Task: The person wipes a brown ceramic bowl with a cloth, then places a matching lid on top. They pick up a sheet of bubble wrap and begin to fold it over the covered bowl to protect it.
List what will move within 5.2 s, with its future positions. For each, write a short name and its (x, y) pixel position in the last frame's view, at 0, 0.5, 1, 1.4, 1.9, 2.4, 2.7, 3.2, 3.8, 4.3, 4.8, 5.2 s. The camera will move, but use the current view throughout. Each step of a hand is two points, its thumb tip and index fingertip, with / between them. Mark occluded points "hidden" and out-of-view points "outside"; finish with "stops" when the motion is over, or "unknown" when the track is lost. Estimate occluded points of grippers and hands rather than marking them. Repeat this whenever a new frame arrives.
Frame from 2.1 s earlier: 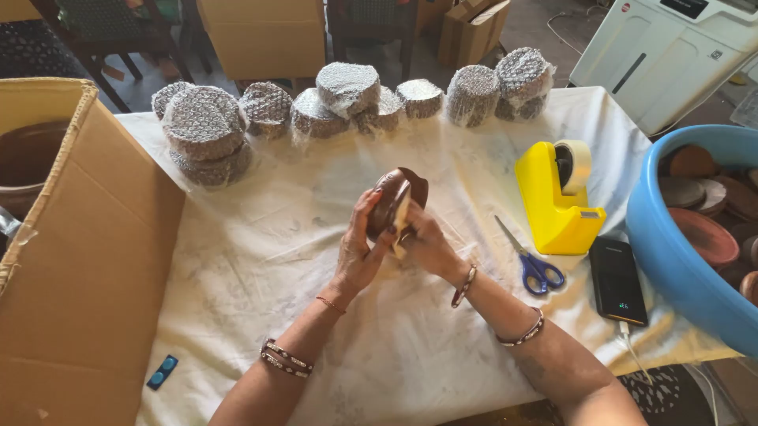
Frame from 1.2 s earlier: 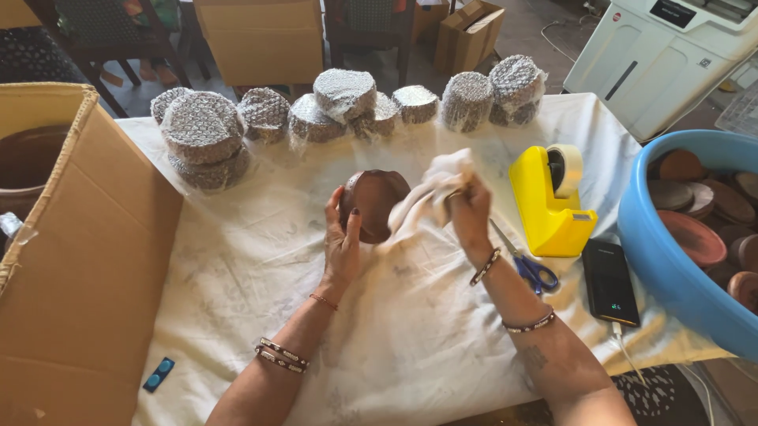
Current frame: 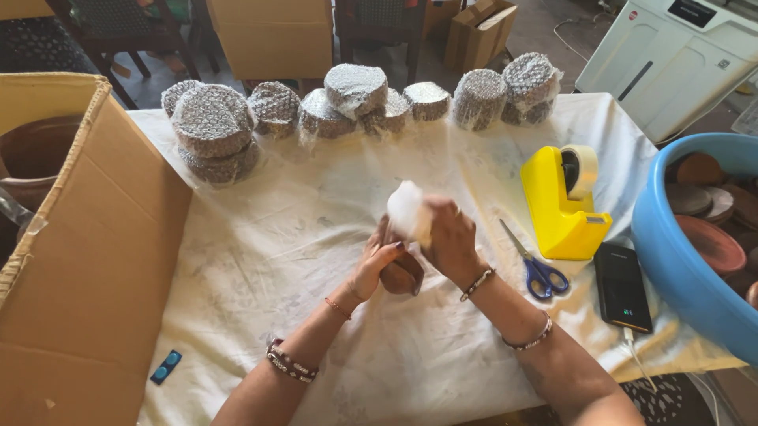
brown ceramic bowl with notched rim: (400, 260) (370, 228) (385, 233) (387, 231) (387, 239) (398, 262) (408, 252) (407, 233) (397, 257) (384, 240) (396, 256) (398, 244)
white wiping cloth: (409, 212) (387, 218) (392, 240) (406, 259) (398, 190) (392, 218) (396, 205) (447, 183) (411, 206) (409, 228) (403, 241) (405, 233)
left hand: (395, 245)/(395, 212) (354, 215)/(358, 179) (380, 235)/(383, 186) (380, 238)/(382, 188) (378, 229)/(381, 192) (392, 249)/(403, 222) (398, 243)/(394, 213) (371, 228)/(363, 201) (385, 242)/(394, 216) (376, 235)/(372, 197) (386, 247)/(395, 199) (397, 253)/(387, 199)
right hand: (415, 226)/(419, 207) (388, 242)/(393, 214) (401, 242)/(393, 227) (403, 245)/(387, 239) (420, 213)/(419, 191) (411, 233)/(412, 213) (418, 219)/(421, 199) (460, 187)/(460, 179) (422, 226)/(431, 200) (407, 222)/(419, 212) (401, 255)/(399, 232) (411, 252)/(409, 241)

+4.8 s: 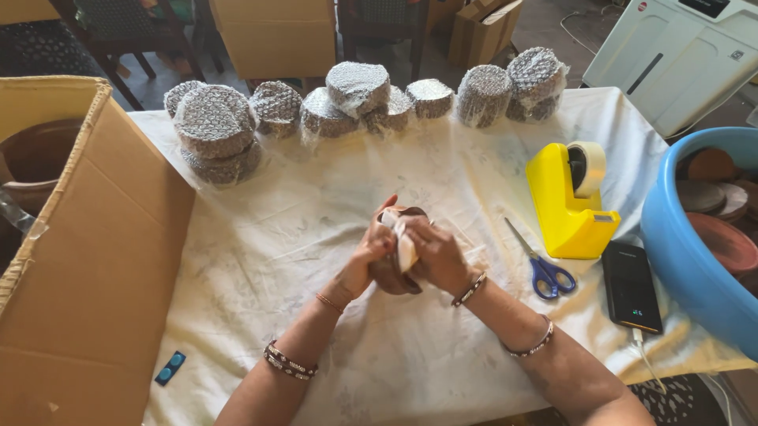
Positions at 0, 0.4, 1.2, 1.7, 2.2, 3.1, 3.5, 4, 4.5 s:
brown ceramic bowl with notched rim: (396, 254) (397, 242) (389, 237) (363, 220) (396, 228) (393, 222) (392, 221) (388, 213) (401, 227)
white wiping cloth: (403, 239) (406, 230) (402, 235) (419, 212) (439, 187) (391, 244) (404, 266) (410, 253) (421, 230)
left hand: (385, 245)/(394, 196) (396, 251)/(387, 197) (388, 238)/(387, 188) (336, 210)/(359, 193) (372, 229)/(398, 211) (381, 232)/(387, 198) (381, 233)/(390, 195) (373, 222)/(393, 206) (395, 239)/(395, 200)
right hand: (401, 253)/(399, 230) (411, 249)/(409, 238) (408, 240)/(404, 218) (428, 219)/(419, 213) (427, 216)/(434, 196) (405, 251)/(397, 239) (395, 253)/(383, 244) (414, 238)/(404, 225) (429, 216)/(427, 199)

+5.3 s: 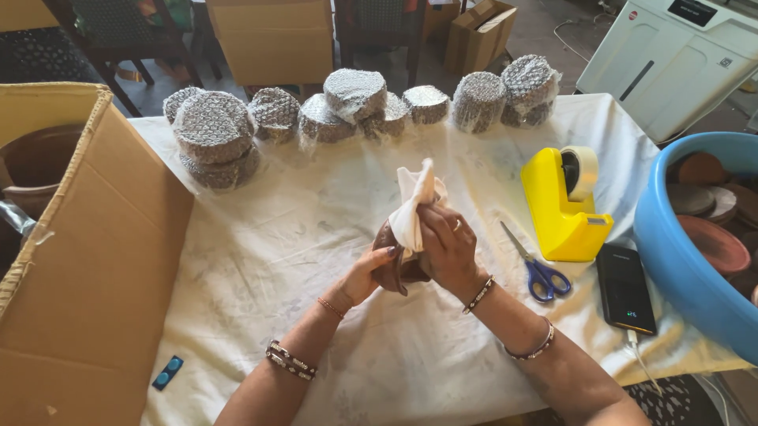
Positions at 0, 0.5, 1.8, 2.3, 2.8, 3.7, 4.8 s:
brown ceramic bowl with notched rim: (399, 258) (387, 237) (393, 231) (394, 231) (389, 230) (394, 242) (375, 226)
white wiping cloth: (415, 205) (411, 191) (404, 251) (403, 270) (435, 183) (417, 213) (426, 234)
left hand: (391, 249)/(405, 215) (385, 239)/(385, 196) (386, 238)/(387, 199) (385, 240)/(390, 203) (374, 229)/(389, 210) (385, 246)/(386, 199) (358, 224)/(381, 212)
right hand: (422, 231)/(421, 211) (406, 243)/(398, 215) (405, 261)/(391, 241) (399, 259)/(384, 240) (426, 213)/(434, 191) (414, 218)/(425, 200) (446, 219)/(433, 201)

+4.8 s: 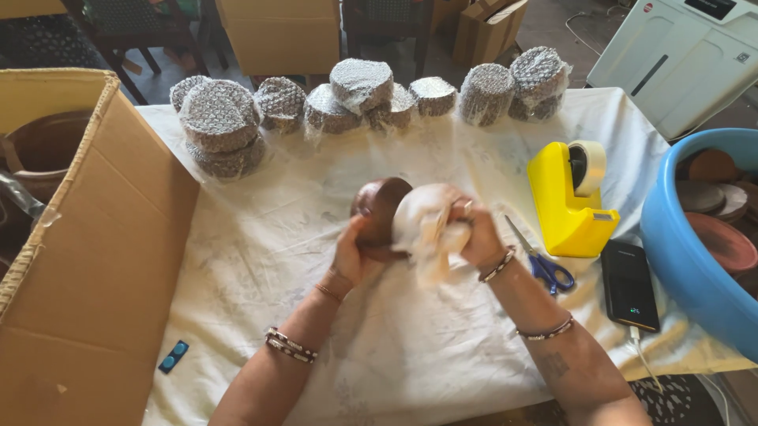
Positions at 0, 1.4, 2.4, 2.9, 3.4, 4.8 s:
brown ceramic bowl with notched rim: (379, 218) (427, 226) (421, 213) stops
white wiping cloth: (430, 227) (458, 182) (467, 183) stops
round brown embossed lid stack: hidden (684, 192) (684, 192) (687, 179) (729, 122) (412, 204)
left hand: (362, 215)/(385, 204) (387, 223)/(377, 195) (380, 219)/(377, 199) (380, 221)/(376, 200) (383, 220)/(381, 198) (390, 222)/(385, 198)
right hand: (451, 212)/(438, 193) (452, 198)/(457, 178) (736, 199)/(745, 217) (676, 196)/(703, 166) (718, 140)/outside (414, 223)/(413, 196)

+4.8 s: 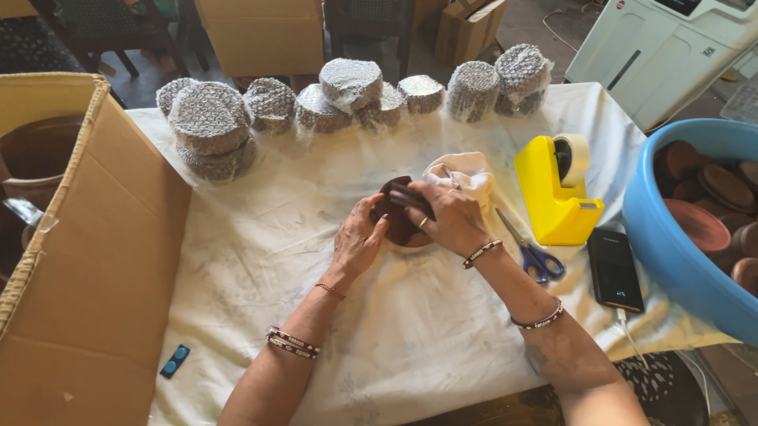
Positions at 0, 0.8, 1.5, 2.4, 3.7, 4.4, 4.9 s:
round brown embossed lid stack: (410, 200) (392, 220) (390, 228) (387, 233) (376, 229) (400, 217) (421, 204)
left hand: (386, 219)/(380, 194) (369, 212)/(381, 175) (409, 252)/(394, 195) (411, 245)/(380, 182) (373, 222)/(368, 169) (361, 202)/(382, 184) (364, 201)/(376, 189)
right hand: (410, 219)/(408, 191) (412, 234)/(399, 223) (380, 276)/(393, 206) (382, 280)/(384, 218) (390, 265)/(395, 198) (405, 239)/(416, 212) (429, 197)/(440, 183)

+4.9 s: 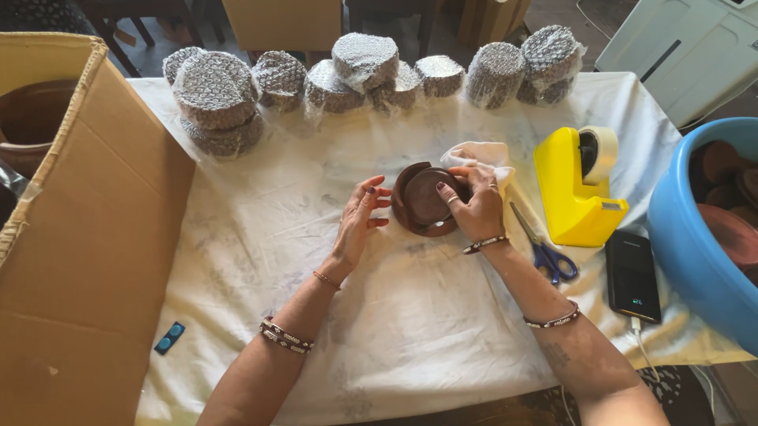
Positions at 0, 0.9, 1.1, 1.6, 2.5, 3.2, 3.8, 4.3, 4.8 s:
round brown embossed lid stack: (431, 196) (404, 209) stops
left hand: (371, 190)/(384, 178) (386, 202)/(376, 176) (396, 212)/(384, 181) (390, 205)/(377, 175) (383, 211)/(372, 187) (342, 188)/(333, 174) (351, 220)/(347, 190) (341, 320)/(333, 274) (367, 184)/(371, 171)
right hand: (440, 190)/(453, 175) (448, 185)/(438, 171) (467, 179)/(475, 155) (476, 188)/(480, 153) (450, 183)/(455, 164) (451, 179)/(450, 169) (442, 180)/(437, 183) (434, 190)/(437, 186) (434, 191)/(438, 188)

